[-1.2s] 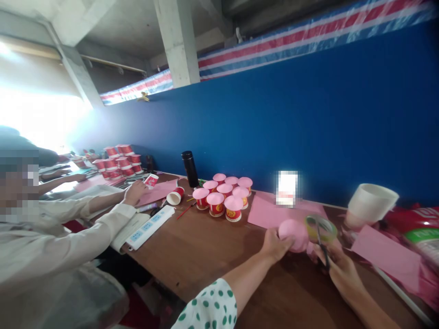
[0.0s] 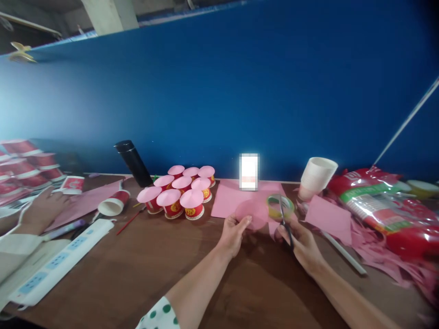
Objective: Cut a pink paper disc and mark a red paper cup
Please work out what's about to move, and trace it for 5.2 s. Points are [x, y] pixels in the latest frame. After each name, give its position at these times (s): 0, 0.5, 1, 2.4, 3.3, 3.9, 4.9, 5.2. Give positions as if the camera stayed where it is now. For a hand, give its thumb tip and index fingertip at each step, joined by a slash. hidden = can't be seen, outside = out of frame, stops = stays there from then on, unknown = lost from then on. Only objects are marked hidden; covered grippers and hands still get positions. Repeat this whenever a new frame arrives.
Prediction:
black-handled scissors: [285, 224] [280, 228] [275, 231] stops
right hand: [279, 227]/[277, 225] [274, 233]/[271, 228] [271, 237]/[267, 228] [272, 237]/[270, 235] [272, 236]/[268, 233] [272, 236]/[267, 230] stops

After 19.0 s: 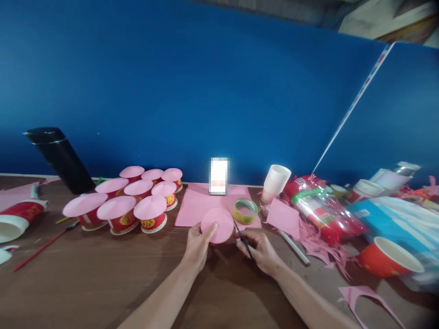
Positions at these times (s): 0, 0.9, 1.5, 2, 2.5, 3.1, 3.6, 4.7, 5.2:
black-handled scissors: [241, 237] [241, 238] [241, 237] [248, 230] [242, 233] [243, 230] [239, 231] [243, 239] [244, 238]
left hand: [218, 222]/[218, 219] [216, 221]/[215, 219] [215, 221]/[215, 219] [213, 220]/[213, 220] [210, 220]/[209, 221] [216, 224]/[214, 221] [217, 227]/[213, 223] [222, 233]/[221, 222] [218, 230]/[215, 219]
right hand: [236, 243]/[234, 240] [235, 244]/[234, 241] [236, 242]/[235, 240] [242, 236]/[239, 224] [237, 237]/[237, 234] [238, 236]/[240, 230] [236, 241]/[237, 232] [238, 246]/[234, 234] [239, 246]/[235, 235]

